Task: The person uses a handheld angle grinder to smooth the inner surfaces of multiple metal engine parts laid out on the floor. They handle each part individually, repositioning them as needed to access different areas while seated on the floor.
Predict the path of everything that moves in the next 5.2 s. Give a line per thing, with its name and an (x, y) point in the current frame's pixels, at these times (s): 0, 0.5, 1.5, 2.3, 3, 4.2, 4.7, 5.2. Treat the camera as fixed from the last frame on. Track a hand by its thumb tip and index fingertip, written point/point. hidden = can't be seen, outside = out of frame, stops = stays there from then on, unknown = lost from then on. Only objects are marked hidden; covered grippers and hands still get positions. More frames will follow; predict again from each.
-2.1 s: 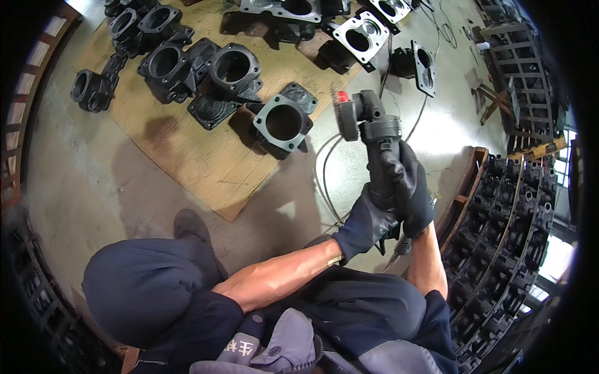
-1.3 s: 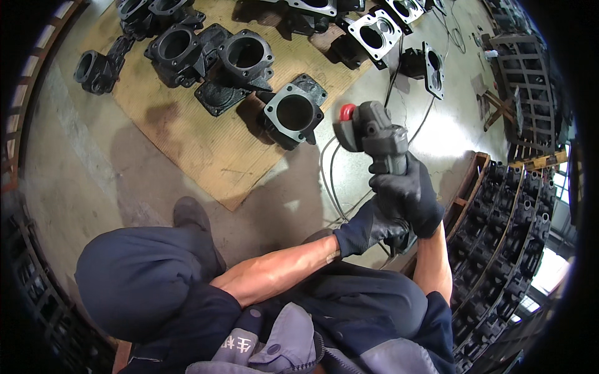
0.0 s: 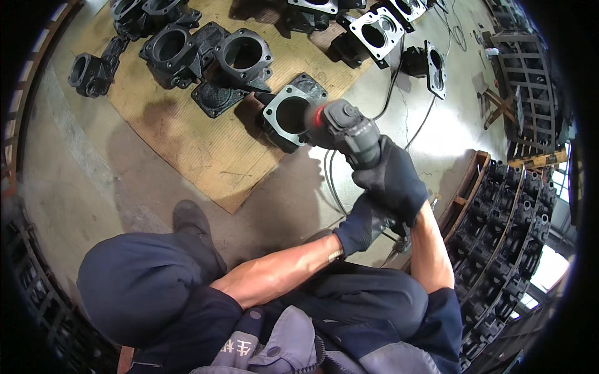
angle grinder with red wire brush: (365, 152) (363, 142) (337, 122) (350, 168) (359, 191) (372, 148) (363, 167) (370, 181)
left hand: (400, 211)/(401, 195) (403, 204)/(399, 182) (389, 184)/(385, 163) (385, 213)/(388, 196) (390, 236)/(391, 217) (397, 204)/(400, 189) (388, 213)/(392, 200) (388, 231)/(393, 216)
right hand: (361, 171)/(369, 151) (359, 161)/(368, 142) (335, 147)/(343, 126) (351, 189)/(359, 166) (357, 209)/(365, 184) (365, 170)/(371, 151) (360, 187)/(366, 163) (362, 203)/(370, 180)

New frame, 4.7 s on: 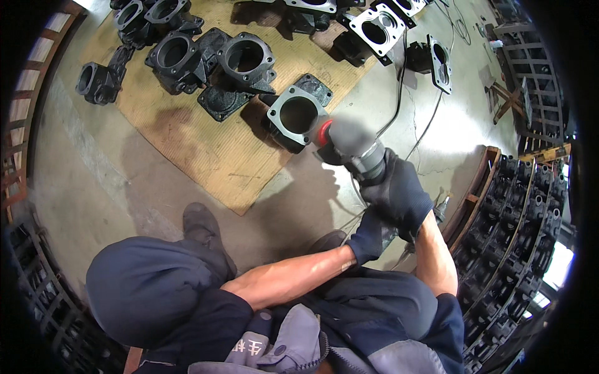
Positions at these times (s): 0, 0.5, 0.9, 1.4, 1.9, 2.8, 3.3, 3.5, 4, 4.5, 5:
angle grinder with red wire brush: (371, 165) (379, 179) (354, 174) (406, 58) (355, 76) (324, 79) (321, 85) (334, 79) (330, 81) (320, 90) (297, 74)
left hand: (398, 212)/(401, 198) (398, 230)/(404, 214) (389, 212)/(395, 198) (432, 126)/(436, 102) (411, 138)/(402, 111) (375, 115)/(377, 101) (387, 127)/(377, 106) (393, 130)/(382, 107) (392, 131)/(380, 108) (380, 135)/(370, 114) (359, 114)/(357, 97)
right hand: (367, 186)/(373, 161) (370, 202)/(378, 178) (355, 194)/(361, 169) (384, 84)/(375, 56) (353, 104)/(350, 86) (322, 100)/(325, 77) (318, 104)/(322, 80) (326, 102)/(331, 77) (326, 106)/(330, 80) (310, 114)/(314, 87) (292, 96)/(300, 71)

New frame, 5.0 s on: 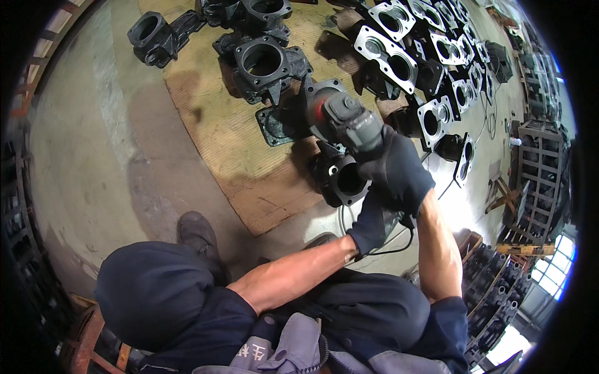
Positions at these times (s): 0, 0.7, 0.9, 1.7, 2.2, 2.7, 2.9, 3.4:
angle grinder with red wire brush: (369, 141) (389, 126) (373, 137) (373, 116) (369, 126) (367, 114) (389, 113) (387, 126)
left hand: (400, 195)/(403, 179) (415, 183)/(419, 168) (400, 190)/(402, 173) (411, 178)/(413, 161) (407, 181)/(405, 162) (402, 175)/(402, 158) (418, 180)/(416, 163) (414, 191)/(412, 175)
right hand: (365, 168)/(375, 143) (380, 148)/(387, 129) (366, 162)/(374, 139) (367, 140)/(382, 119) (362, 147)/(374, 123) (362, 138)/(371, 118) (382, 137)/(385, 120) (381, 149)/(384, 132)

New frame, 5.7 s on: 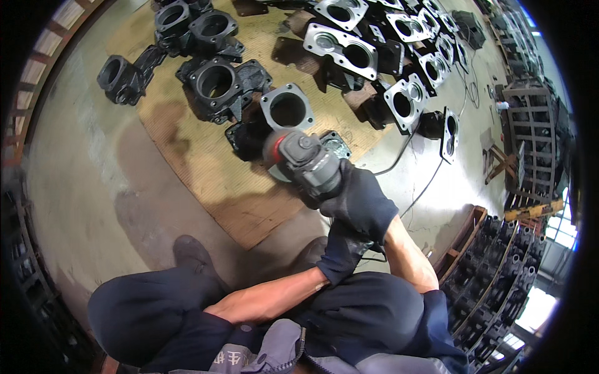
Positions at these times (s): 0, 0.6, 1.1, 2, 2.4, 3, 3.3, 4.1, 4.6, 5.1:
angle grinder with red wire brush: (327, 181) (330, 183) (366, 135) (313, 97) (297, 116) (290, 121) (283, 121) (278, 124) (272, 116) (264, 94)
left hand: (376, 236)/(369, 210) (377, 231)/(371, 207) (398, 198)/(396, 175) (375, 164)/(377, 143) (353, 171)/(360, 160) (345, 187)/(355, 175) (335, 187)/(351, 175) (335, 185)/(348, 173) (330, 178)/(338, 171) (330, 150)/(335, 142)
right hand: (321, 202)/(335, 176) (324, 202)/(332, 176) (366, 160)/(364, 141) (310, 124)/(311, 94) (285, 131)/(295, 106) (280, 138)/(288, 111) (278, 140)/(286, 113) (268, 143)/(279, 116) (260, 133)/(269, 108) (251, 113)/(261, 89)

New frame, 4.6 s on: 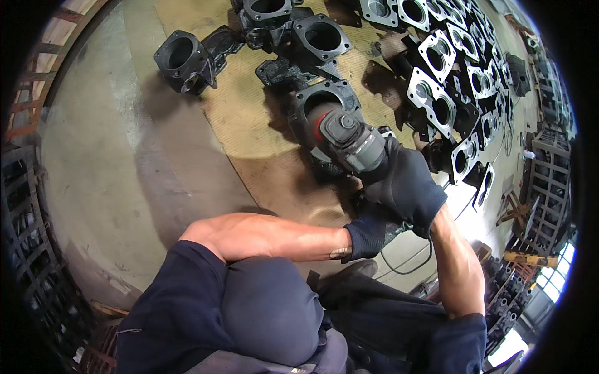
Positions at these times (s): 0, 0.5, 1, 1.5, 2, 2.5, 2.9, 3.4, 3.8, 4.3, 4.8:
angle grinder with red wire brush: (372, 162) (368, 138) (368, 131) (357, 128) (358, 117) (363, 145) (361, 155) (365, 165) (380, 165) (381, 170) (378, 129)
left hand: (404, 228)/(410, 222) (410, 205)/(413, 196) (408, 199)/(408, 198) (407, 195)/(411, 183) (409, 187)/(412, 174) (413, 216)/(417, 216) (403, 220)/(406, 218) (407, 229)/(415, 219) (412, 230)/(418, 219) (407, 237)/(417, 222) (413, 202)/(413, 195)
right hand: (369, 187)/(374, 158) (366, 166)/(372, 137) (366, 161)/(373, 134) (360, 156)/(367, 127) (359, 151)/(365, 122) (373, 176)/(380, 145) (361, 184)/(368, 152) (367, 193)/(373, 161) (374, 190)/(381, 160) (379, 196)/(387, 170) (376, 156)/(381, 134)

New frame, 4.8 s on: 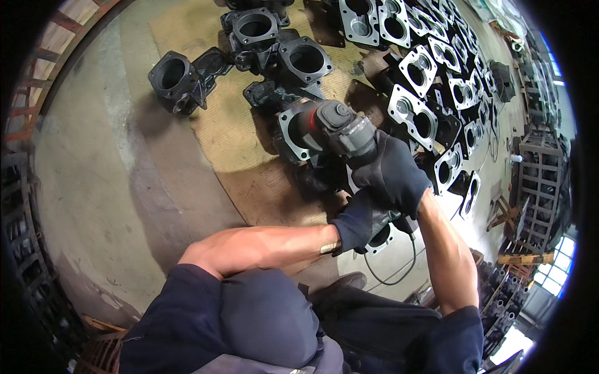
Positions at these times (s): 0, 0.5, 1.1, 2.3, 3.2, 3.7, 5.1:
angle grinder with red wire brush: (361, 146) (366, 143) (359, 131) (371, 179) (378, 165) (383, 157) (411, 160)
left hand: (397, 214)/(398, 207) (402, 211)/(404, 198) (399, 196)/(402, 190) (405, 241)/(411, 231) (404, 235)/(409, 223) (411, 228)/(415, 218) (389, 253)/(369, 234)
right hand: (359, 172)/(364, 151) (364, 171)/(365, 149) (359, 160)/(360, 138) (368, 206)/(374, 181) (372, 194)/(375, 173) (376, 185)/(381, 168) (407, 183)/(403, 161)

